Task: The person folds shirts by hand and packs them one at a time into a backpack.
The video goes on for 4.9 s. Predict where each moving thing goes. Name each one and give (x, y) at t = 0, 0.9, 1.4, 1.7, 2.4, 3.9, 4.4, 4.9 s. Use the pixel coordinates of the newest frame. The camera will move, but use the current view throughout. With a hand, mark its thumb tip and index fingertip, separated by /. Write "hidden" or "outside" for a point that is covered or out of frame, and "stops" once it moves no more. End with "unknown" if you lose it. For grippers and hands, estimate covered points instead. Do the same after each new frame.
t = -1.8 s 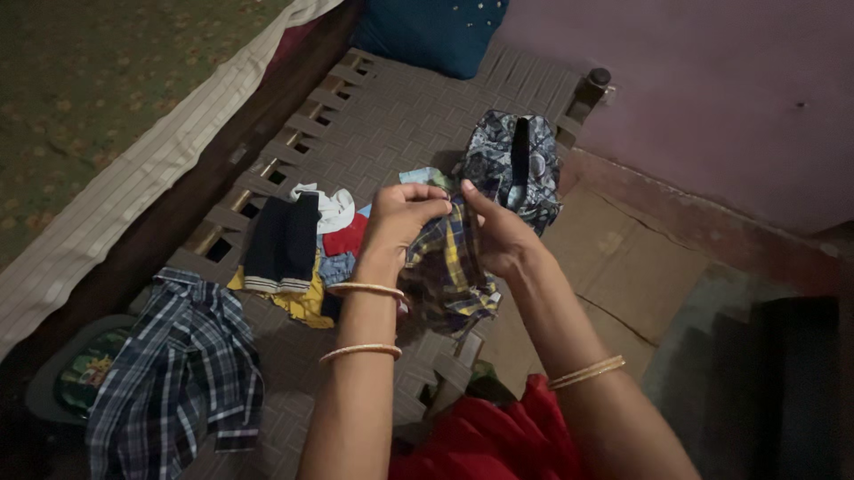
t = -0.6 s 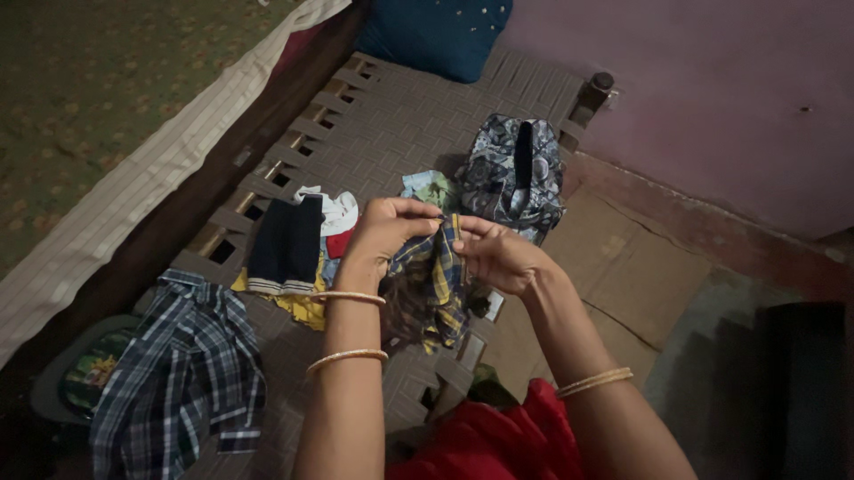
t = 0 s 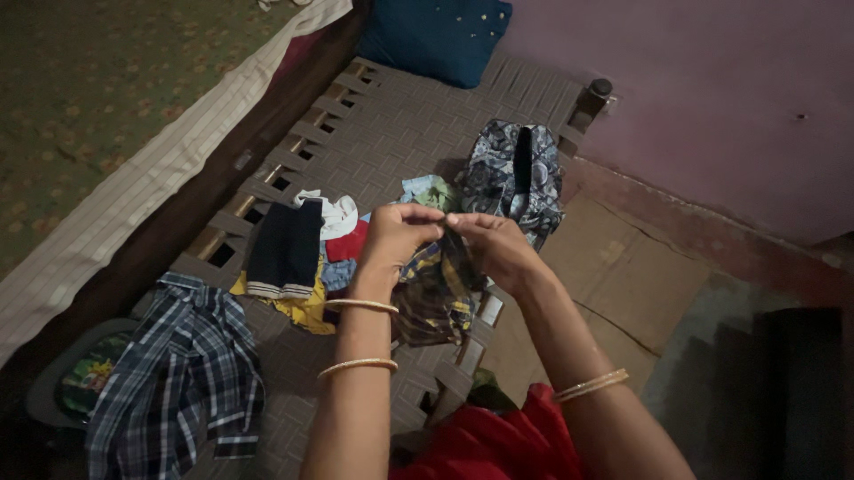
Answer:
yellow and navy plaid shirt: (435, 287) (442, 288) (440, 288) (442, 288) (451, 285) (474, 257) (463, 249) (464, 226)
left hand: (440, 232)/(440, 217) (452, 227)/(450, 221) (439, 215)/(436, 225) (435, 211)/(434, 222) (444, 224)/(460, 205) (440, 184)/(441, 174) (472, 181)/(477, 176) (430, 161)/(435, 140)
right hand: (456, 222)/(451, 225) (466, 221)/(462, 223) (453, 228)/(448, 223) (451, 225)/(447, 219) (451, 234)/(458, 219) (474, 181)/(458, 181) (454, 217)/(447, 196) (478, 192)/(477, 193)

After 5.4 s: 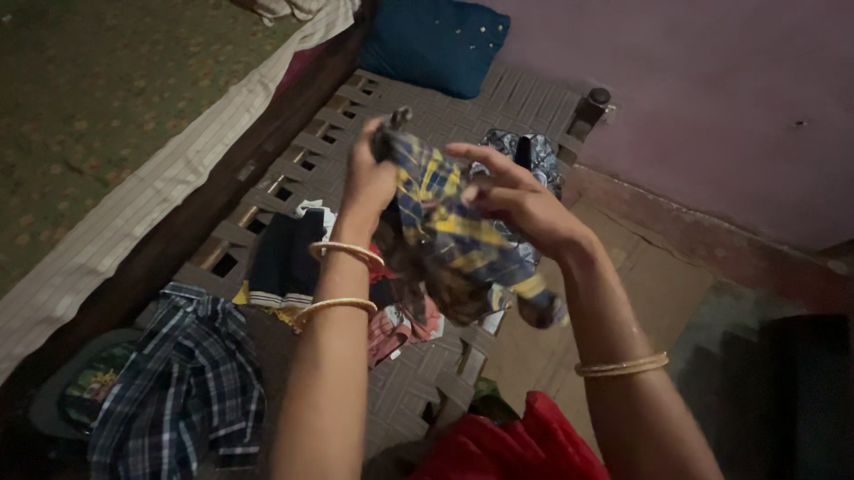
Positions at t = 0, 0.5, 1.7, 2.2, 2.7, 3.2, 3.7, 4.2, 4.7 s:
yellow and navy plaid shirt: (451, 227) (436, 224) (447, 193) (441, 211) (425, 190) (425, 208) (429, 229) (436, 225) (445, 233)
left hand: (397, 156)/(395, 129) (471, 136)/(489, 118) (354, 137)/(361, 136) (384, 114)/(392, 84) (394, 105)/(414, 86) (398, 96)/(421, 80) (437, 162)/(426, 101) (406, 160)/(410, 137) (415, 184)/(430, 146)
right hand: (472, 207)/(452, 156) (457, 190)/(458, 149) (494, 136)/(488, 117) (525, 137)/(484, 133) (462, 187)/(450, 187) (436, 209)/(431, 200) (470, 176)/(477, 138) (502, 196)/(478, 152) (492, 172)/(478, 136)

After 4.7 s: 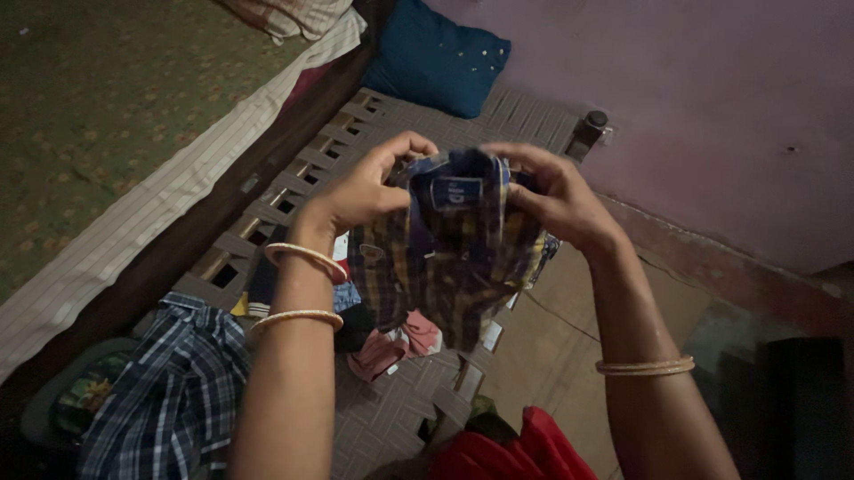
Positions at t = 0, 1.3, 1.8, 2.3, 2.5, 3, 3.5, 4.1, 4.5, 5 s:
yellow and navy plaid shirt: (451, 247) (493, 248) (487, 234) (457, 246) (454, 253) (457, 253) (460, 245) (467, 277) (482, 241) (452, 233)
left hand: (423, 200)/(438, 163) (450, 203)/(438, 185) (443, 184)/(441, 172) (459, 194)/(410, 205) (437, 195)/(437, 181) (428, 204)/(433, 189) (410, 176)/(417, 166) (498, 213)/(484, 166) (472, 169)/(474, 159) (472, 112)/(484, 117)
right hand: (498, 189)/(485, 154) (496, 150)/(499, 139) (527, 144)/(535, 136) (527, 165)/(533, 173) (524, 175)/(532, 186) (513, 204)/(521, 196) (498, 187)/(499, 204) (497, 167)/(487, 172) (497, 155)/(492, 173) (478, 237)/(480, 228)

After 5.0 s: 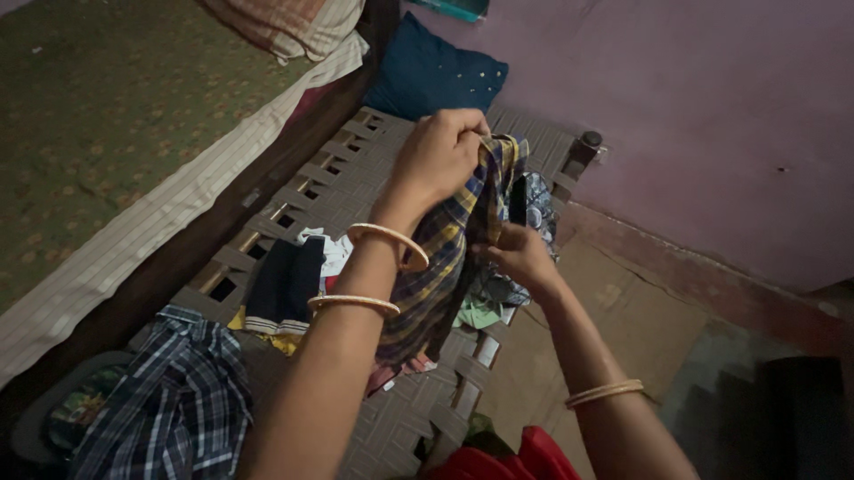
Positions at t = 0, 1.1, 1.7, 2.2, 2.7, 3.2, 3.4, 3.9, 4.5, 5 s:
yellow and navy plaid shirt: (451, 247) (498, 231) (492, 238) (479, 230) (476, 244) (483, 253) (481, 247) (485, 162) (487, 174) (473, 207)
left hand: (472, 130)/(484, 135) (391, 178)/(388, 183) (402, 202)/(388, 200) (378, 159)/(379, 157) (415, 153)/(401, 177) (389, 193)/(417, 198) (400, 198)/(418, 182) (433, 167)/(419, 101) (456, 134)/(433, 98) (450, 177)/(422, 114)
right hand: (477, 251)/(479, 242) (575, 146)/(594, 142) (608, 152)/(619, 158) (582, 164)/(598, 160) (560, 167)/(574, 172) (571, 207)/(563, 190) (559, 218)/(550, 193) (542, 179)/(540, 121) (536, 170)/(550, 118) (526, 203)/(537, 144)

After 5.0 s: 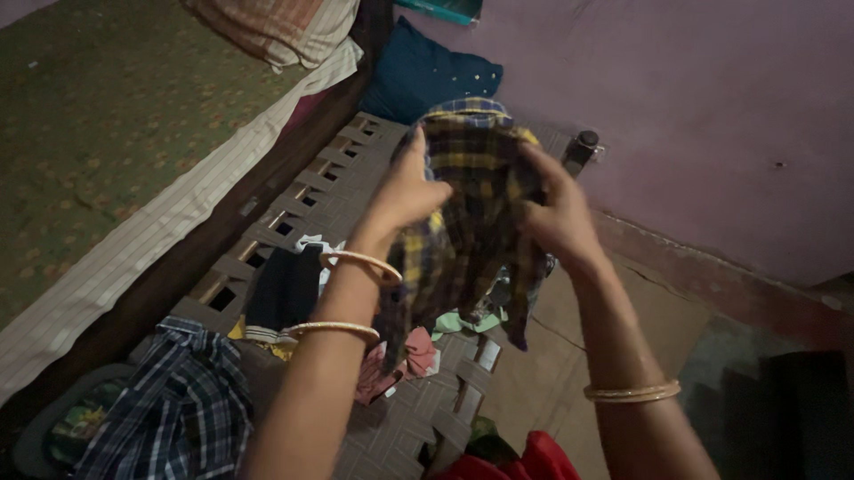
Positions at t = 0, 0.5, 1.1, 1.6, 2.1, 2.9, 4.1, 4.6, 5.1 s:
yellow and navy plaid shirt: (467, 213) (455, 254) (463, 254) (465, 254) (452, 281) (418, 201) (437, 220) (420, 194) (424, 177)
left hand: (443, 184)/(414, 122) (463, 235)/(450, 166) (466, 225)/(459, 155) (451, 220)/(483, 143) (452, 208)/(450, 214) (466, 129)/(478, 114) (354, 145)/(362, 130) (409, 154)/(417, 134) (432, 119)/(427, 100)
right hand: (519, 209)/(528, 150) (479, 261)/(464, 191) (466, 241)/(471, 182) (475, 246)/(468, 198) (497, 241)/(493, 213) (471, 233)/(483, 230) (511, 219)/(520, 220) (497, 244)/(509, 237) (439, 302)/(443, 274)

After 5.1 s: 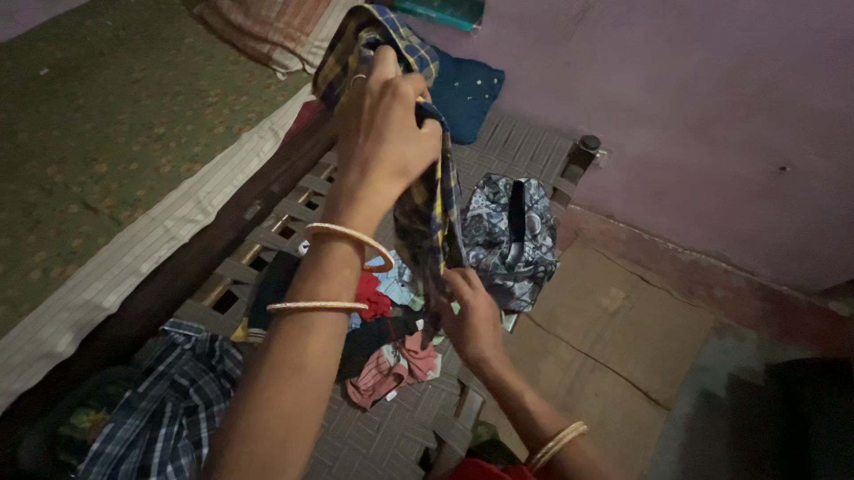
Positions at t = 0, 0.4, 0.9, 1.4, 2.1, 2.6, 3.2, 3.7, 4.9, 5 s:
yellow and navy plaid shirt: (420, 180) (421, 191) (411, 180) (408, 191) (410, 197) (445, 198) (455, 218) (460, 201) (444, 229) (450, 243)
left hand: (426, 122)/(420, 104) (424, 112)/(415, 100) (402, 109)/(395, 100) (390, 125)/(377, 109) (377, 145)/(372, 128) (371, 134)/(356, 127) (395, 196)/(438, 154) (406, 206)/(417, 144) (421, 226)/(454, 161) (418, 228)/(464, 166)
right hand: (438, 304)/(442, 276) (459, 252)/(463, 230) (489, 254)/(500, 247) (497, 247)/(496, 221) (511, 240)/(509, 222) (586, 191)/(576, 179) (645, 166)/(634, 157) (627, 175)/(619, 166) (464, 255)/(446, 225) (475, 231)/(462, 196)

